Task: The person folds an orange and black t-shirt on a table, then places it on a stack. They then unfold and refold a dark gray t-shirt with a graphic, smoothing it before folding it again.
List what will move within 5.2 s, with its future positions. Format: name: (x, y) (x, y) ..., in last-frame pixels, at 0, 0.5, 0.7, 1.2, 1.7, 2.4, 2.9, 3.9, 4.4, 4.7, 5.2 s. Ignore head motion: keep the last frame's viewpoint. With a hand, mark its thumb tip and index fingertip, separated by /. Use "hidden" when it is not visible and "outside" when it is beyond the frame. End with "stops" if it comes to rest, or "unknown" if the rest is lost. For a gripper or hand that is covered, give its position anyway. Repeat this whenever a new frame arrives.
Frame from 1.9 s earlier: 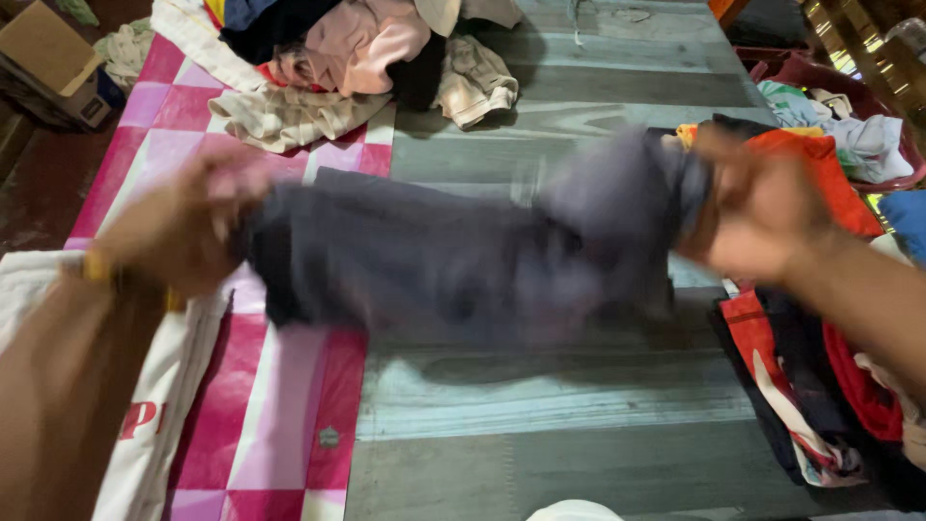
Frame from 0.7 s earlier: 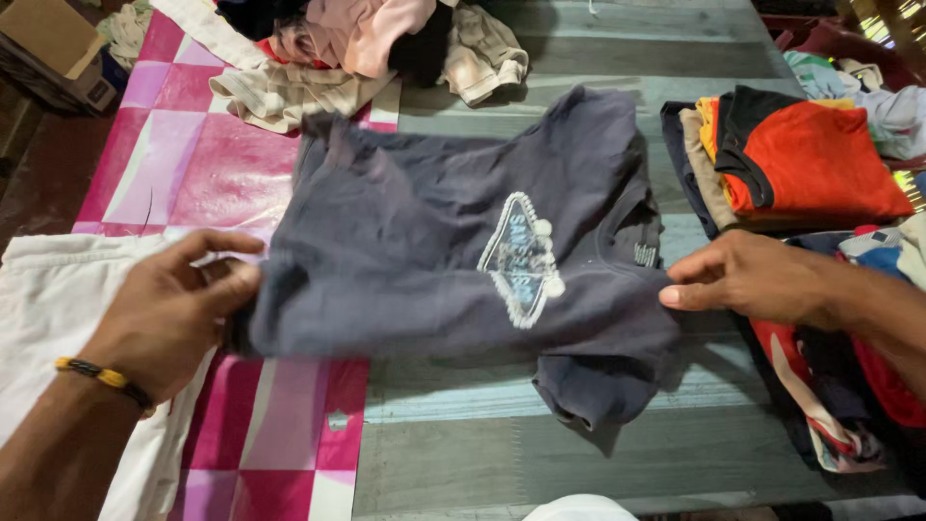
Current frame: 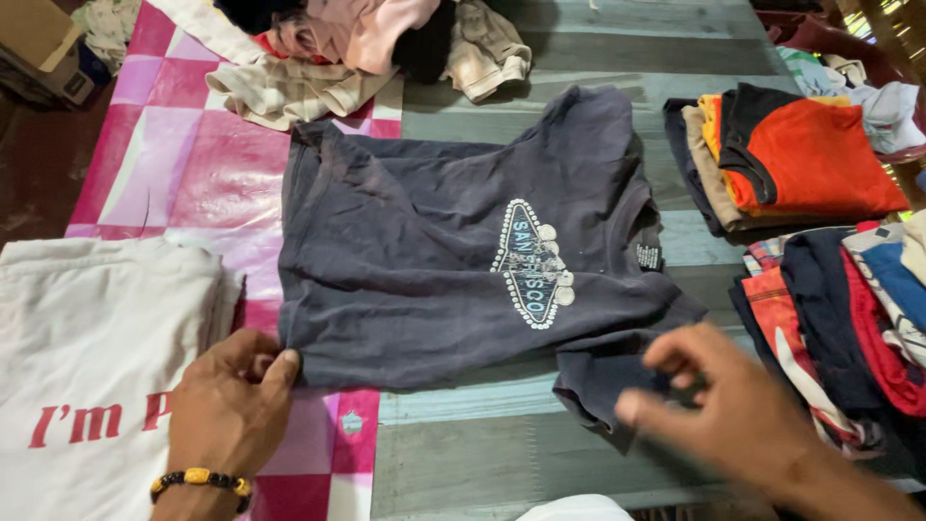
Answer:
dark gray San Francisco t-shirt: (470, 260) (472, 264) (483, 270) (479, 274) (480, 286) (479, 288) (467, 296) (473, 305) (465, 303) (475, 300) (476, 308)
left hand: (296, 353)/(276, 357) (259, 314)/(272, 310) (280, 340)/(286, 347) (249, 338)/(261, 333) (273, 351)/(277, 355) (244, 430)/(244, 413) (269, 407)/(270, 396) (307, 188)/(261, 209) (239, 180)/(242, 184) (272, 156)/(275, 211) (248, 207)/(209, 203)
right hand: (631, 405)/(655, 365) (672, 396)/(669, 379) (719, 408)/(710, 398) (723, 401)/(718, 388) (730, 394)/(720, 378) (739, 402)/(722, 390) (630, 222)/(637, 214) (622, 201)/(621, 180) (632, 197)/(625, 180) (643, 174)/(624, 172) (645, 167)/(628, 160)

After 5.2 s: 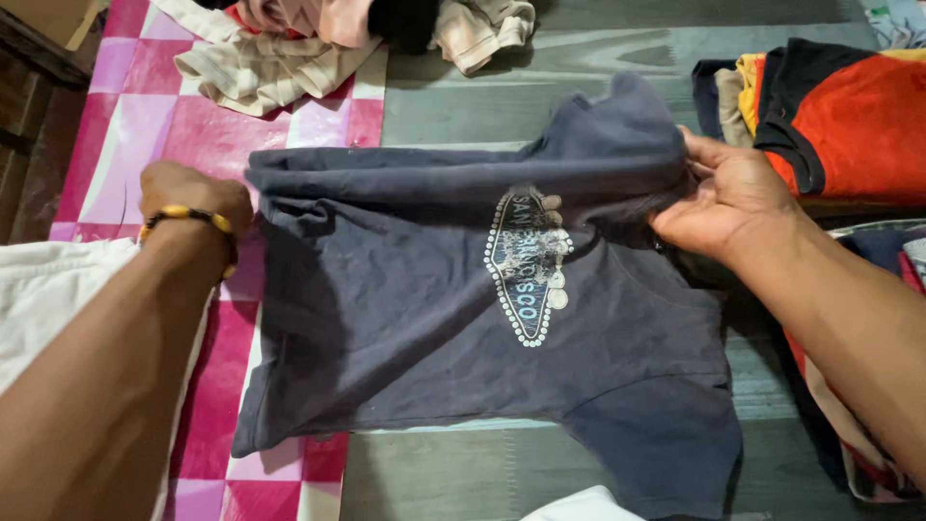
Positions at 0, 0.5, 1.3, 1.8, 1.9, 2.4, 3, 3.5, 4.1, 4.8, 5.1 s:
dark gray San Francisco t-shirt: (475, 287) (492, 284) (476, 272) (469, 267) (470, 262) (472, 256) (472, 257) (482, 261) (478, 268) stops
left hand: (240, 178)/(202, 175) (642, 55)/(602, 67) (511, 61)/(596, 29) (538, 69)/(497, 62) (530, 85)/(497, 81) (534, 61)/(536, 48) (515, 87)/(506, 50) (538, 134)/(541, 70) (284, 167)/(277, 154) (250, 148)/(246, 178) (291, 153)/(272, 188)
right hand: (679, 123)/(659, 114) (647, 169)/(643, 128) (682, 157)/(686, 125) (683, 154)/(686, 139) (682, 154)/(683, 140) (689, 170)/(693, 157) (653, 72)/(642, 52) (611, 83)/(619, 8) (547, 158)/(540, 96) (586, 215)/(597, 147) (585, 216)/(598, 148)

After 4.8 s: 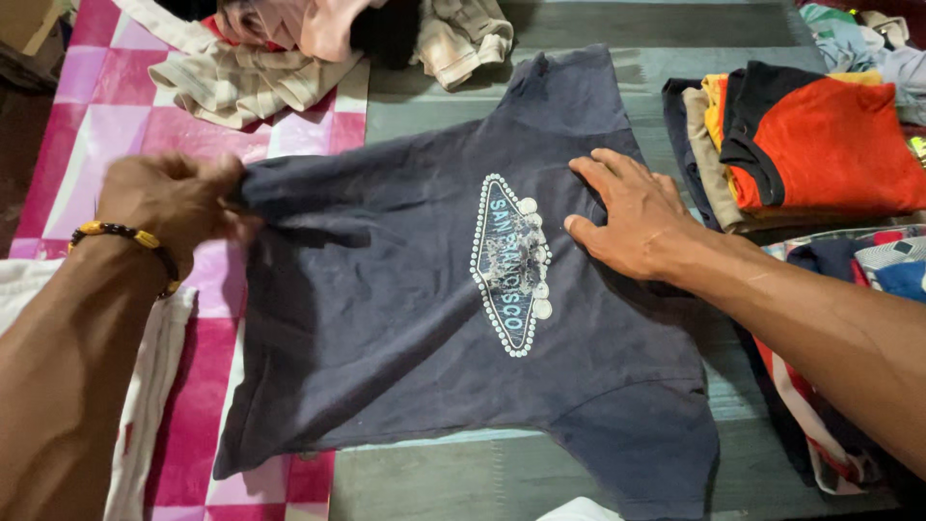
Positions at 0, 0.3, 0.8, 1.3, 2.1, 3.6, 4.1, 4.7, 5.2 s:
dark gray San Francisco t-shirt: (463, 282) (463, 281) (462, 281) (461, 276) (457, 271) (381, 298) (395, 295) (453, 280) (451, 278)
left hand: (238, 165)/(233, 194) (279, 170)/(258, 205) (263, 149)/(270, 165) (241, 118)/(230, 121) (262, 384)/(228, 405) (156, 456)/(147, 447) (342, 361)/(318, 318) (358, 172)/(346, 131) (339, 180)/(306, 122)
right hand: (571, 225)/(579, 161) (571, 226)/(579, 162) (570, 225)/(578, 161) (571, 225)/(580, 161) (571, 220)/(577, 154) (290, 176)/(258, 122) (530, 228)/(535, 168) (563, 227)/(597, 155) (574, 215)/(603, 140)

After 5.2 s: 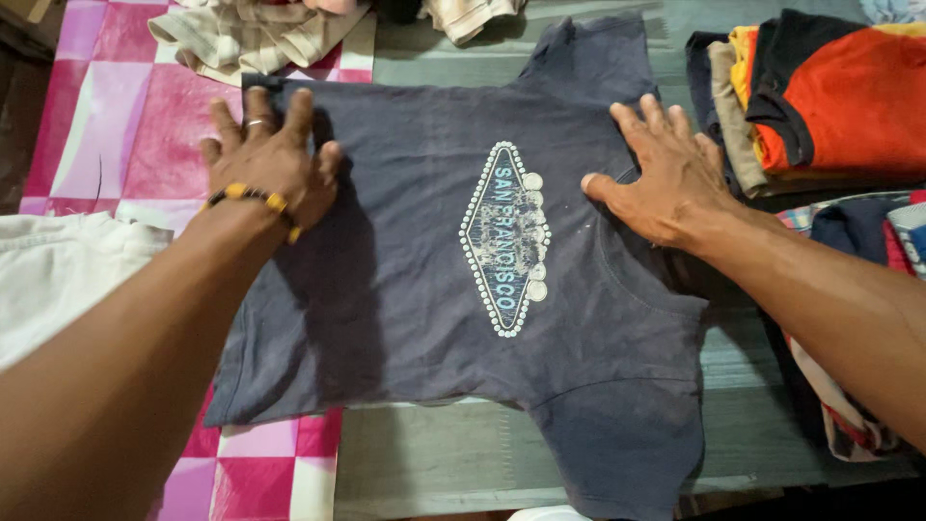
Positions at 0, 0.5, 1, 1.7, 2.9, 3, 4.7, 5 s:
dark gray San Francisco t-shirt: (460, 246) (466, 249) (451, 244) (451, 244) (463, 244) (465, 247) (441, 237) (459, 226)
left hand: (345, 142)/(310, 80) (379, 269)/(359, 197) (390, 306)/(379, 236) (544, 452)/(541, 403) (623, 490)/(603, 460) (623, 488)/(612, 464) (340, 96)/(313, 88) (342, 104)/(312, 88)
right hand: (590, 182)/(623, 101) (591, 191)/(614, 100) (590, 272)/(600, 184) (730, 397)/(722, 363) (702, 490)/(691, 450) (706, 496)/(701, 456) (546, 84)/(554, 55) unknown

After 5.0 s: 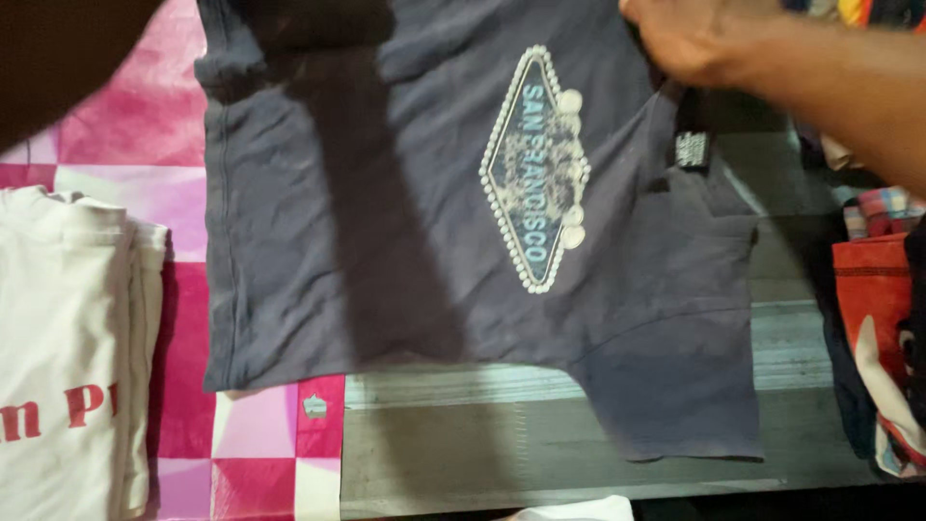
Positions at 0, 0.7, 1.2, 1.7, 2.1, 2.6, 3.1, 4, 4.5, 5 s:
dark gray San Francisco t-shirt: (475, 181) (501, 147) (477, 135) (463, 138) (463, 138) (463, 138) (463, 138) (474, 147) stops
left hand: (338, 23)/outside (335, 72)/outside (331, 170)/(289, 80) (327, 296)/(292, 207) (340, 341)/(295, 237) (328, 385)/(287, 295) (412, 360)/(408, 314) (635, 363)/(623, 336) (358, 312)/(320, 307) (276, 323)/(241, 318)

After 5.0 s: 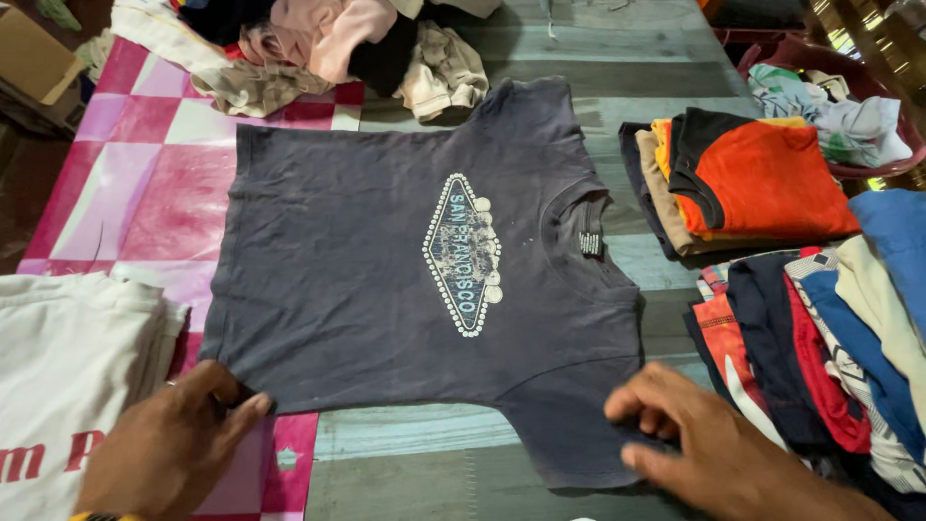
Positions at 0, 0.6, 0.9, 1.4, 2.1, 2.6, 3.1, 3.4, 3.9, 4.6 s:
dark gray San Francisco t-shirt: (427, 263) (427, 260) (433, 266) (434, 280) (438, 307) (434, 269) stops
left hand: (259, 408)/(228, 406) (209, 427)/(216, 404) (206, 421)/(215, 401) (203, 458)/(227, 425) (187, 476)/(199, 447) (195, 270)/(203, 273) (228, 258)/(231, 277) (247, 264)/(223, 285) (235, 267)/(213, 288) (227, 266)/(209, 278)
right hand: (631, 468)/(621, 425) (672, 475)/(668, 452) (683, 489)/(660, 446) (691, 502)/(661, 472) (743, 495)/(714, 487) (651, 214)/(613, 223) (615, 245)/(599, 229) (608, 229)/(608, 201) (615, 245)/(646, 213) (635, 312)/(646, 279)

